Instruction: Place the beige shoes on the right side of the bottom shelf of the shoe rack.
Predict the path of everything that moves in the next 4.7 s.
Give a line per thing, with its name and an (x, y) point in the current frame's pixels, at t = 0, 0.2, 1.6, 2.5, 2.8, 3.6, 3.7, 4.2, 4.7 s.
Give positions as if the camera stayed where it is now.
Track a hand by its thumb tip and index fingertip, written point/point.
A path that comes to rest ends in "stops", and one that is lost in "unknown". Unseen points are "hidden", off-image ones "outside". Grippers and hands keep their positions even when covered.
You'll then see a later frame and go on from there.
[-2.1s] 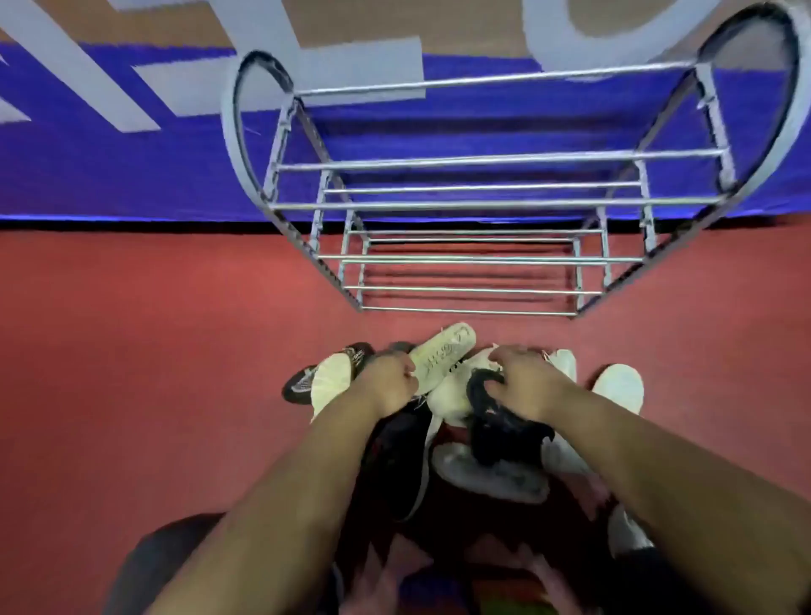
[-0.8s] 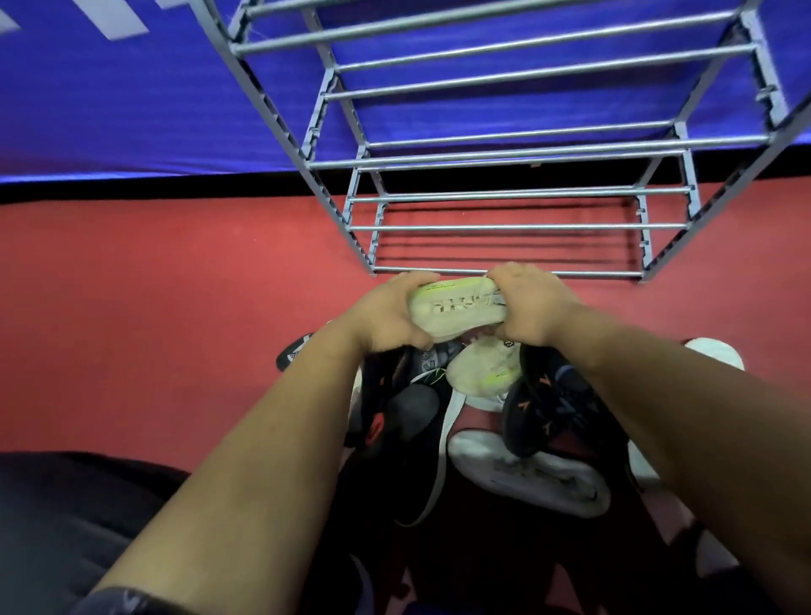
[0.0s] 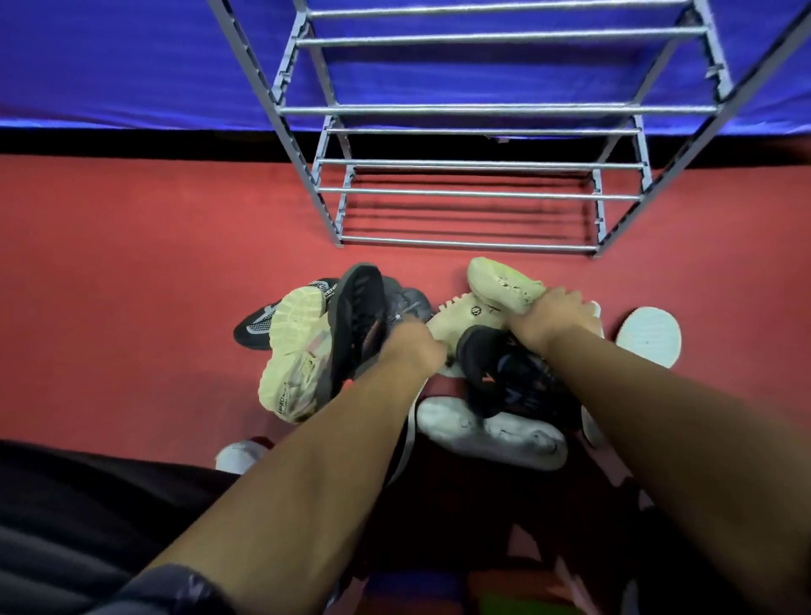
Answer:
beige shoe with lime accents: (509, 288) (518, 296) (465, 333) (502, 322) (549, 251) (576, 193) (574, 193) (572, 196) (576, 201)
beige shoe with lime accents: (456, 323) (456, 322) (410, 301) (429, 293) (461, 265) (524, 207) (521, 208) (518, 196) (528, 196)
left hand: (435, 342)/(416, 329) (440, 353)/(413, 333) (436, 338)/(371, 291) (456, 340)/(387, 297) (478, 295)/(439, 284) (538, 233)/(514, 231) (536, 246)/(504, 232) (528, 232)/(492, 221) (538, 240)/(517, 229)
right hand: (508, 311)/(557, 301) (521, 327)/(566, 308) (460, 362)/(496, 350) (515, 330)/(520, 336) (537, 285)/(548, 293) (571, 213)/(578, 230) (566, 223)/(583, 229) (567, 234)/(580, 225) (569, 245)/(573, 239)

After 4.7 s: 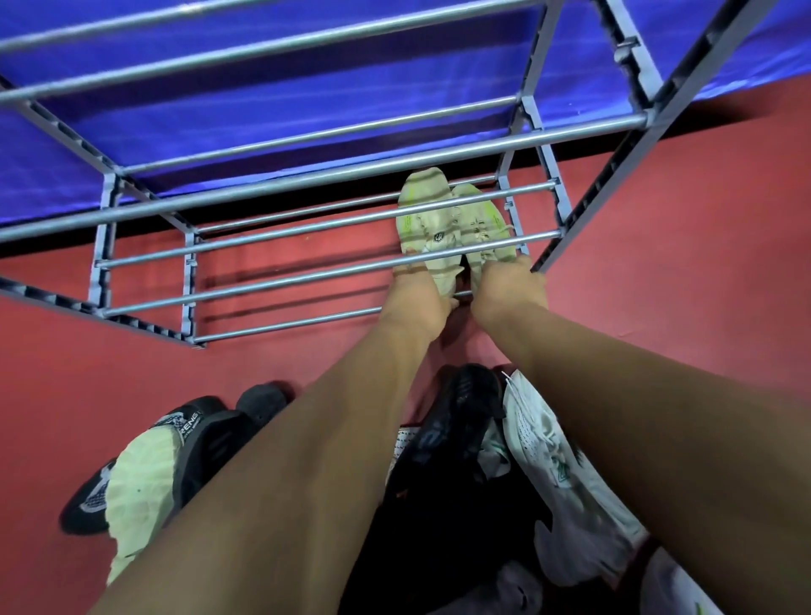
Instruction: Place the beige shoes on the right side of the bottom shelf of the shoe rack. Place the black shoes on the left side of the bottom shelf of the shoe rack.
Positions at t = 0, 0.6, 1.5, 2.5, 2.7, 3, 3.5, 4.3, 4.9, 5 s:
black shoe with small orange ticks: (456, 526) (456, 526) (456, 526) (456, 526) (456, 526) (456, 526) (456, 526) (410, 491) (370, 470) (370, 468)
black shoe with small orange ticks: (452, 425) (452, 425) (452, 425) (452, 425) (452, 425) (452, 425) (416, 452) (452, 437) (437, 433) (437, 433)
left hand: (449, 294)/(422, 281) (425, 290)/(403, 269) (429, 288)/(419, 263) (422, 296)/(425, 267) (409, 333)/(413, 307) (420, 430)/(415, 410) (357, 479)/(376, 455) (299, 470)/(324, 469) (414, 553)/(353, 530) (434, 577)/(351, 540)
right hand: (489, 294)/(493, 281) (490, 267)/(476, 276) (495, 290)/(484, 287) (505, 290)/(496, 269) (504, 315)/(502, 276) (449, 378)/(461, 350) (402, 436)/(441, 396) (494, 444)/(497, 432) (439, 535)/(498, 455) (445, 539)/(503, 447)

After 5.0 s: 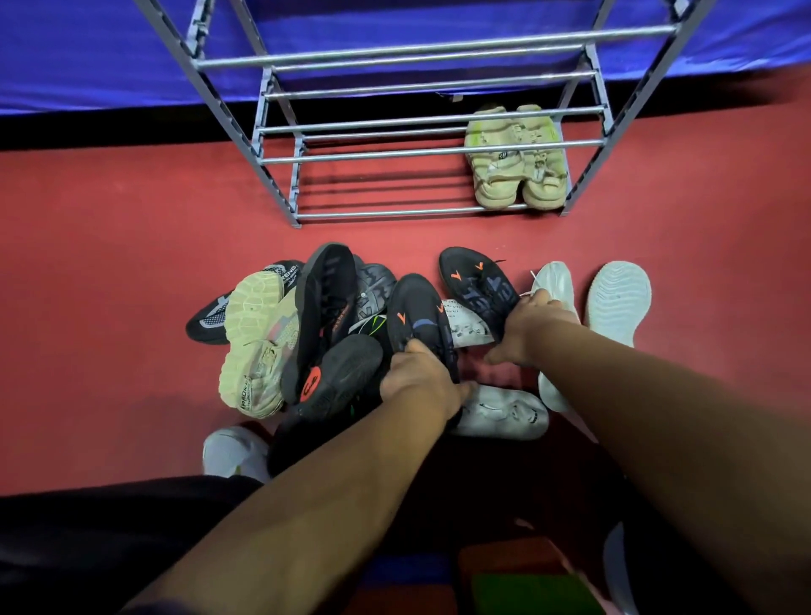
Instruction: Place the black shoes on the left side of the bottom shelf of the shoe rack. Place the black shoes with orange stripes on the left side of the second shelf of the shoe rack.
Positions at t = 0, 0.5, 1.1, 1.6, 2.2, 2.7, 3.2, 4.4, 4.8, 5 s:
black shoe with small orange ticks: (421, 331) (426, 325) (431, 330) (433, 253) (366, 183) (331, 162) (329, 163) (320, 170) stops
black shoe with small orange ticks: (483, 294) (483, 291) (482, 296) (485, 250) (435, 187) (395, 159) (381, 167) (368, 173) stops
black shoe with orange stripe: (322, 316) (322, 316) (322, 316) (322, 316) (322, 316) (322, 316) (322, 316) (322, 316) (328, 300) (319, 267)
left hand: (471, 382)/(410, 357) (460, 387)/(405, 329) (458, 413)/(411, 338) (462, 310)/(404, 262) (387, 213)/(331, 180) (345, 206)/(305, 187) (341, 218)/(295, 182) (342, 210)/(346, 242) (319, 249)/(323, 254) (296, 204)/(303, 203)
right hand: (484, 354)/(533, 305) (477, 338)/(531, 297) (473, 350)/(523, 306) (482, 281)/(497, 290) (425, 211)/(443, 212) (390, 188)/(409, 194) (381, 220)/(394, 192) (394, 254)/(393, 251) (378, 292)/(395, 296) (363, 312)/(390, 283)

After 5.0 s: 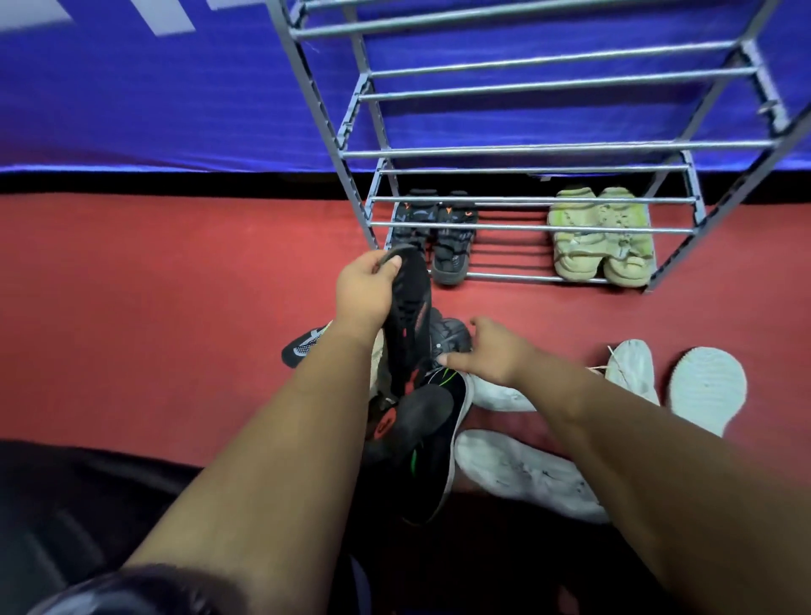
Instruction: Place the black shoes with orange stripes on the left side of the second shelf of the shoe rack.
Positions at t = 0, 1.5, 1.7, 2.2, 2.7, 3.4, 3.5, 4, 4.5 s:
black shoe with orange stripe: (405, 317) (475, 406) (474, 404) (456, 383) (449, 340) (446, 329) (445, 320) (402, 235) (397, 206)
black shoe with orange stripe: (403, 425) (544, 368) (547, 375) (559, 367) (545, 369) (545, 359) (538, 340) (487, 245) (474, 201)
left hand: (398, 265)/(405, 264) (472, 382)/(455, 379) (494, 412)/(466, 389) (456, 345)/(463, 327) (488, 403)/(417, 357) (471, 379)/(450, 381) (465, 364)/(447, 369) (424, 279)/(387, 278) (422, 230)/(386, 238)
right hand: (442, 363)/(467, 340) (544, 399)/(565, 400) (539, 405)/(561, 405) (559, 400)/(578, 395) (544, 407)/(596, 378) (535, 394)/(563, 374) (525, 370)/(548, 360) (481, 270)/(506, 272) (459, 229)/(483, 216)

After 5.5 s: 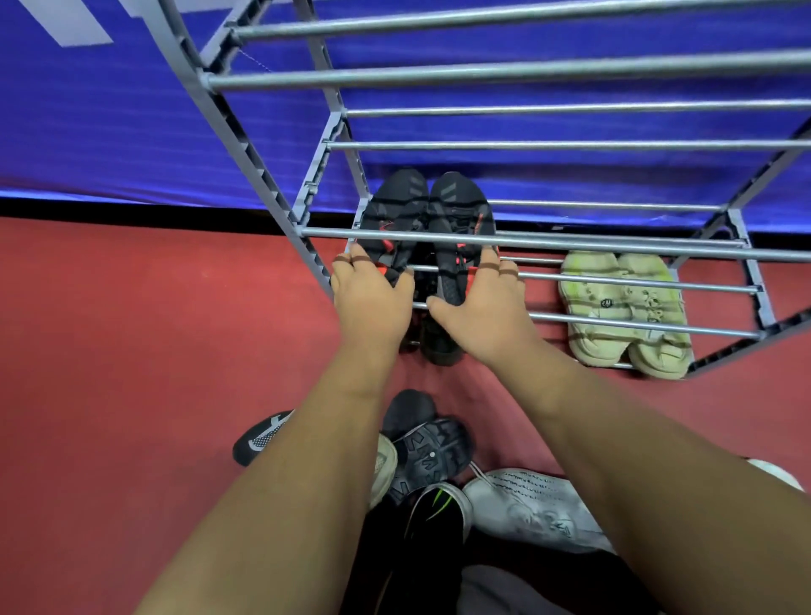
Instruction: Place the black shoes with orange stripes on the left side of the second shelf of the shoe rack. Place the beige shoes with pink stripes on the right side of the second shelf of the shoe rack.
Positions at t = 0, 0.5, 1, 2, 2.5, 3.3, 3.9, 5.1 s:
black shoe with orange stripe: (392, 231) (387, 241) (382, 245) stops
black shoe with orange stripe: (461, 236) (457, 246) (447, 255) stops
beige shoe with pink stripes: (383, 467) (383, 467) (383, 467) (372, 474) (420, 461) (420, 456) (420, 467) (539, 486)
beige shoe with pink stripes: (295, 447) (295, 447) (295, 447) (295, 447) (295, 447) (304, 454) (342, 389) (420, 426)
left hand: (407, 269)/(347, 245) (395, 305)/(349, 273) (368, 329)/(345, 302) (386, 514)/(349, 461) (382, 413)/(382, 430) (331, 534)/(273, 516) (340, 464)/(318, 442) (467, 503)/(386, 454)
right hand: (431, 301)/(482, 258) (425, 314)/(466, 263) (433, 328)/(472, 258) (445, 491)/(449, 449) (426, 466)/(435, 472) (453, 491)/(463, 493) (435, 454)/(443, 455) (495, 554)/(561, 468)

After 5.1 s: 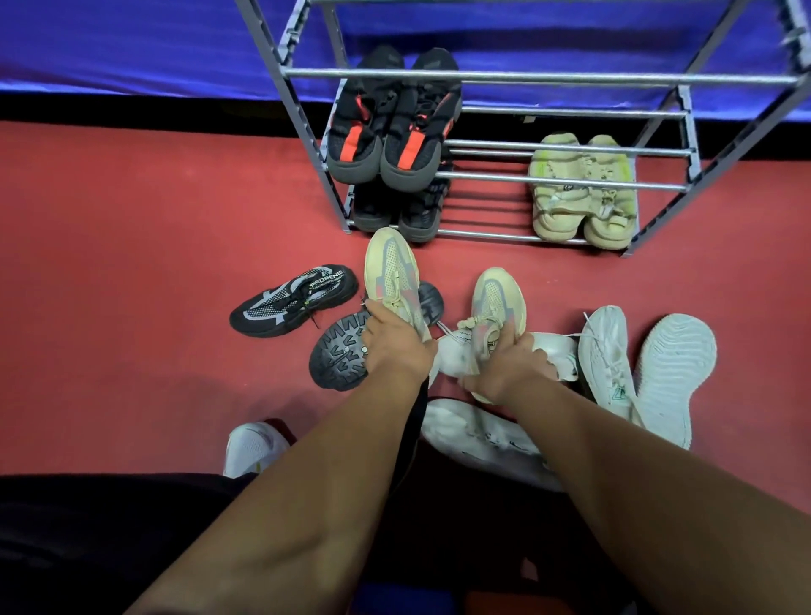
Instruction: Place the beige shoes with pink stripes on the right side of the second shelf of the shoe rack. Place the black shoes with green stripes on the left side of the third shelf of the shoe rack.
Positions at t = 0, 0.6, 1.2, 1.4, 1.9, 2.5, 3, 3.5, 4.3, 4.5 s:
beige shoe with pink stripes: (495, 325) (516, 289) (664, 150) (655, 155) (671, 133) (678, 91) (670, 102) (682, 105) (662, 120) (662, 120)
beige shoe with pink stripes: (397, 288) (406, 278) (533, 153) (548, 136) (559, 131) (591, 78) (597, 110) (585, 118) stops
black shoe with gray treaded sole: (356, 344) (356, 344) (356, 344) (356, 344) hidden hidden hidden hidden (394, 321) (381, 333)
left hand: (435, 340)/(367, 304) (432, 326)/(379, 298) (539, 206)/(485, 193) (558, 207)/(495, 184) (560, 193)/(517, 169) (605, 143)/(557, 122) (613, 185)/(575, 126) (524, 175)/(536, 171) (379, 345)/(353, 307) (362, 361)/(355, 331)
right hand: (457, 378)/(516, 315) (504, 318)/(532, 304) (658, 170)/(696, 195) (652, 191)/(674, 193) (647, 181)/(677, 155) (653, 136)/(673, 136) (650, 158)/(686, 122) (631, 191)/(663, 168) (479, 363)/(486, 357) (479, 362)/(484, 358)

